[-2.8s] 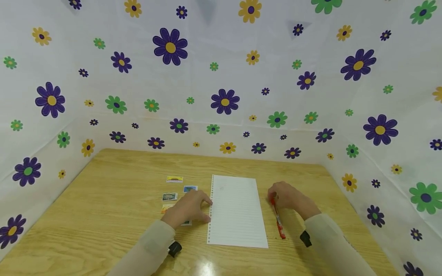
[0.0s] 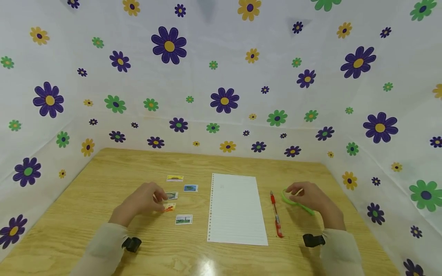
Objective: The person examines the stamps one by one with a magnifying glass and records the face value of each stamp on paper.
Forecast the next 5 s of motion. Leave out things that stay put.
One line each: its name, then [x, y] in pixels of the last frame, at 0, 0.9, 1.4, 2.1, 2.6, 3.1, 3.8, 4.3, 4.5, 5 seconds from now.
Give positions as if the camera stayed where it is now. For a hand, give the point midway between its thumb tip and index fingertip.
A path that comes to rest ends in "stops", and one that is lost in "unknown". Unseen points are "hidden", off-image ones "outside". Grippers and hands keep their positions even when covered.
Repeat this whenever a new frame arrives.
green magnifying glass: [296, 202] [296, 202] [296, 202] [296, 202] [296, 201] [297, 202] [294, 201] [289, 198] [284, 196] [272, 194]
right hand: [287, 194] [293, 196] [296, 197] [298, 197] [298, 200] [298, 202] [297, 200] [293, 198] [289, 197] [277, 194]

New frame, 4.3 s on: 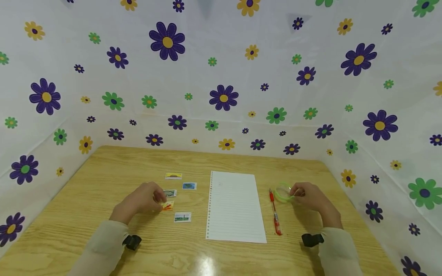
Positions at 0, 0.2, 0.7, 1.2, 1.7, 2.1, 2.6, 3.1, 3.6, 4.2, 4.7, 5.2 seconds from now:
green magnifying glass: [288, 196] [283, 194] [271, 192] [256, 191] [246, 191] [237, 192] [230, 194] [218, 195] [209, 197] [197, 200] [187, 203] [181, 206]
right hand: [291, 196] [288, 195] [276, 192] [262, 190] [251, 191] [244, 192] [236, 193] [224, 194] [216, 195] [205, 199] [195, 201] [190, 202]

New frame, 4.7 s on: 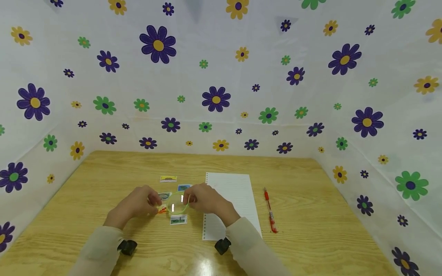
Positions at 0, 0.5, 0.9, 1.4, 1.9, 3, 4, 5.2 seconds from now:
green magnifying glass: [182, 205] [176, 208] [175, 210] [174, 210] [175, 210] [175, 210] [189, 200] [229, 189]
right hand: [190, 202] [185, 204] [184, 205] [184, 205] [185, 206] [184, 206] [199, 198] [236, 189]

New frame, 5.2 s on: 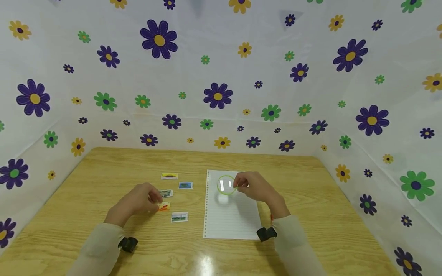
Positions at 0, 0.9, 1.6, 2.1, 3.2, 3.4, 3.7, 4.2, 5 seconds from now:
green magnifying glass: [231, 187] [252, 187] [270, 186] [282, 187] [293, 189] [294, 190] [295, 191] [297, 195] [299, 196]
right hand: [238, 187] [258, 187] [274, 187] [284, 188] [295, 190] [296, 191] [298, 193] [300, 195] [302, 196]

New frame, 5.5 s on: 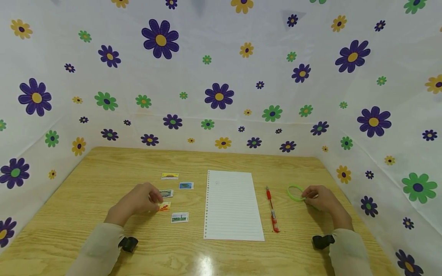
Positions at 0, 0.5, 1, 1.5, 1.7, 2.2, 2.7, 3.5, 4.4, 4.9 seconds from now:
left hand: [164, 205] [164, 205] [164, 205] [164, 205] [164, 205] [164, 205] [164, 205] [185, 196] [210, 205] [210, 206]
right hand: [303, 197] [304, 194] [295, 190] [282, 189] [280, 190] [274, 193] [272, 193] stops

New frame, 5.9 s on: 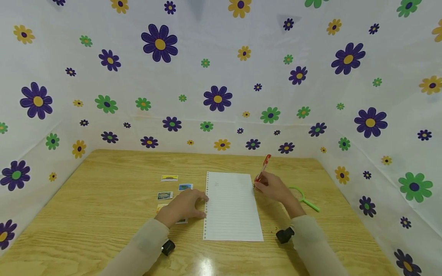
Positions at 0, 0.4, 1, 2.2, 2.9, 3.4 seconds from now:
red pen: [262, 171] [255, 171] [247, 171] [241, 172] stops
right hand: [255, 182] [244, 179] [233, 178] [229, 179] stops

